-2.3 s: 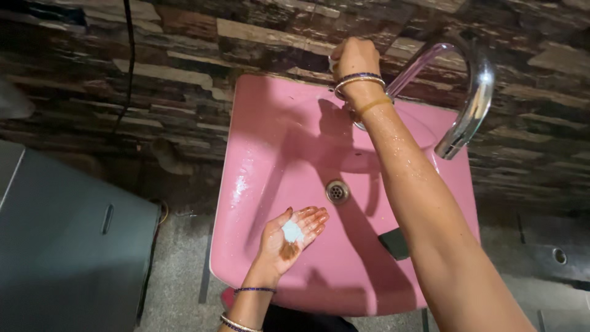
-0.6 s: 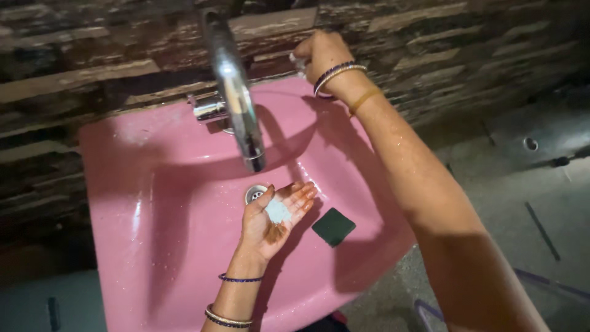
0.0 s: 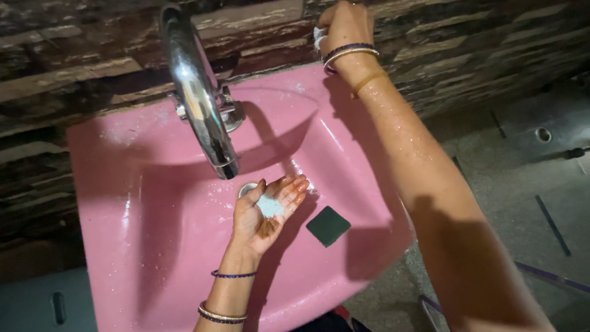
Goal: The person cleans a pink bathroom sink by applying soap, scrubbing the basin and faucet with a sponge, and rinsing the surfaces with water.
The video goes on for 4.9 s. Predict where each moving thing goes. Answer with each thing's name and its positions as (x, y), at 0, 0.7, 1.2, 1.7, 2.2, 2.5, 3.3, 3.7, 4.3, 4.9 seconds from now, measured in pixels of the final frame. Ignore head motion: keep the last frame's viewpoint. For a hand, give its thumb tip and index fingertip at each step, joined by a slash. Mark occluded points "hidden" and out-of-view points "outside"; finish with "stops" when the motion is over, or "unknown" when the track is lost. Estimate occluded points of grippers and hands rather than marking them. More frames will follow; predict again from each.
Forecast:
handful of white soap powder: (269, 207) (281, 208) (282, 225) (280, 242) (261, 256) (215, 276) (102, 326) (149, 312) (235, 270) (199, 299)
left hand: (262, 179)/(291, 177) (276, 183)/(303, 182) (279, 199)/(306, 199) (279, 217)/(305, 220) (259, 232)/(287, 231) (210, 251)/(240, 244) (75, 306)/(111, 281) (127, 292)/(160, 269) (228, 255)/(259, 237) (184, 278)/(213, 257)
right hand: (327, 36)/(320, 28) (364, 79)/(356, 67) (380, 132)/(371, 118) (386, 186)/(387, 175) (373, 250)/(372, 238) (329, 286)/(331, 273) (206, 281)/(195, 265) (301, 181)/(303, 169) (239, 317)/(231, 302) (308, 259)/(307, 253)

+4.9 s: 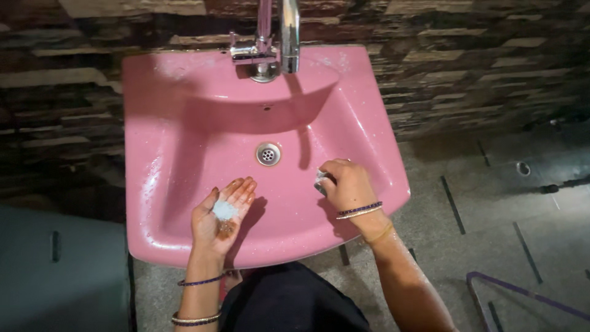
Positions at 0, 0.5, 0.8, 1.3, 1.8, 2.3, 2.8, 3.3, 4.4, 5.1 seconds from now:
handful of white soap powder: (224, 210) (202, 225) (196, 226) (217, 213) (201, 222) (174, 228) (177, 228) (221, 206) (225, 204) (332, 140)
left hand: (215, 189)/(239, 181) (190, 204)/(216, 192) (185, 205)/(211, 194) (214, 197)/(239, 189) (191, 200)/(217, 191) (160, 205)/(187, 194) (164, 206)/(193, 196) (214, 186)/(243, 182) (215, 182)/(238, 176) (321, 132)/(321, 124)
right hand: (324, 179)/(324, 175) (312, 169)/(307, 165) (273, 188)/(265, 174) (218, 237)/(213, 227) (282, 203)/(278, 197) (239, 186)/(244, 178) (230, 170)/(228, 161) (221, 234)/(212, 213) (315, 62)/(318, 65) (344, 132)/(333, 129)

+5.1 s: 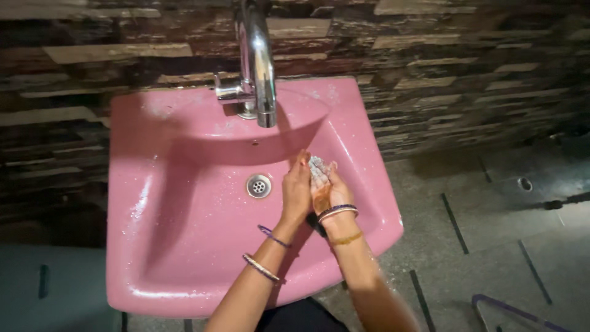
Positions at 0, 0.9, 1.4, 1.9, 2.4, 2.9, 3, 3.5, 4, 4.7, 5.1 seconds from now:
dark green scouring pad: (316, 224) (316, 224) (316, 224) (316, 224) (316, 224) (316, 224) (316, 224) (316, 224) (316, 224) (316, 224) (314, 208)
left hand: (305, 165)/(306, 155) (285, 197)/(282, 183) (228, 263)/(203, 251) (226, 265)/(205, 250) (228, 267)/(204, 251) (223, 261)/(201, 244) (207, 245)/(182, 223) (178, 219)/(140, 181) (182, 214)/(141, 176) (169, 214)/(129, 174) (166, 212)/(131, 174)
right hand: (329, 163)/(318, 160) (322, 172)/(316, 170) (367, 135)/(365, 126) (327, 215)/(322, 209) (198, 213)/(198, 196) (167, 171)/(165, 163) (159, 162)/(158, 156) (157, 158)/(157, 152) (163, 156)/(156, 140) (297, 203)/(305, 195) (306, 221)/(307, 213)

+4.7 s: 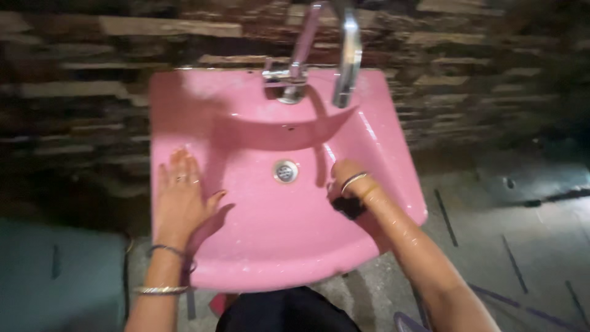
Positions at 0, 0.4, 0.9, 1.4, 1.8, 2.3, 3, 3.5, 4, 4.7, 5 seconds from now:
dark green scouring pad: (348, 206) (351, 192) (354, 173) (321, 170) (270, 110) (263, 116) (253, 105) (251, 105) (243, 89) (243, 88) (220, 106)
right hand: (333, 191)/(340, 184) (341, 209)/(340, 202) (364, 166)/(356, 165) (321, 170)/(327, 157) (281, 130)/(270, 103) (240, 143)/(254, 109) (237, 126)/(259, 97) (242, 121)/(261, 95) (230, 97)/(245, 76) (240, 100)/(245, 82) (216, 127)/(207, 114)

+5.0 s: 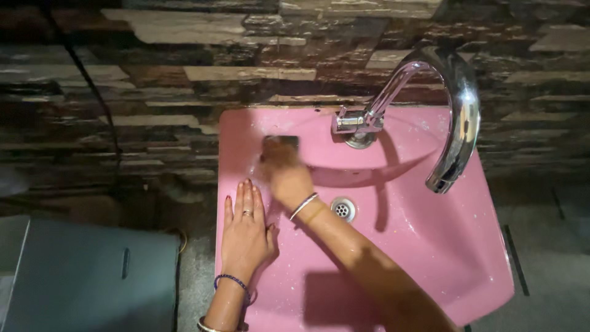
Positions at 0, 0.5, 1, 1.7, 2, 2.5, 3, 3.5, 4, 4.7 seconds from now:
dark green scouring pad: (282, 147) (260, 118) (296, 138) (273, 130) (300, 142) (302, 141) (244, 120) (306, 120) (281, 133) (283, 154)
right hand: (275, 165)/(267, 151) (256, 145)/(242, 125) (279, 155)/(287, 137) (270, 147)/(267, 128) (292, 168)/(289, 145) (304, 162)/(297, 137) (233, 151)/(228, 131) (288, 131)/(301, 111) (270, 140)/(272, 136) (281, 179)/(268, 158)

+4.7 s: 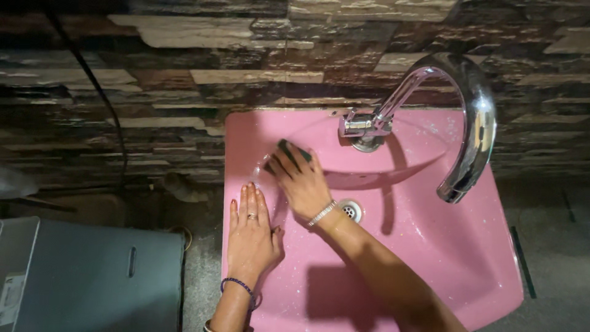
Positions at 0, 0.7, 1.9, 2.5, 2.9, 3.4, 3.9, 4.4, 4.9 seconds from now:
dark green scouring pad: (288, 158) (298, 157) (278, 147) stops
thin cotton swab stick: hidden (317, 116) (293, 100) (395, 172) (494, 203) (513, 198) (519, 192) (488, 162) (480, 131)
right hand: (286, 182)/(273, 161) (306, 176)/(293, 152) (301, 113)/(303, 110) (393, 178)/(399, 163) (506, 196)/(513, 183) (520, 186)/(525, 182) (520, 182)/(524, 178) (487, 152)/(490, 149) (478, 123)/(487, 121)

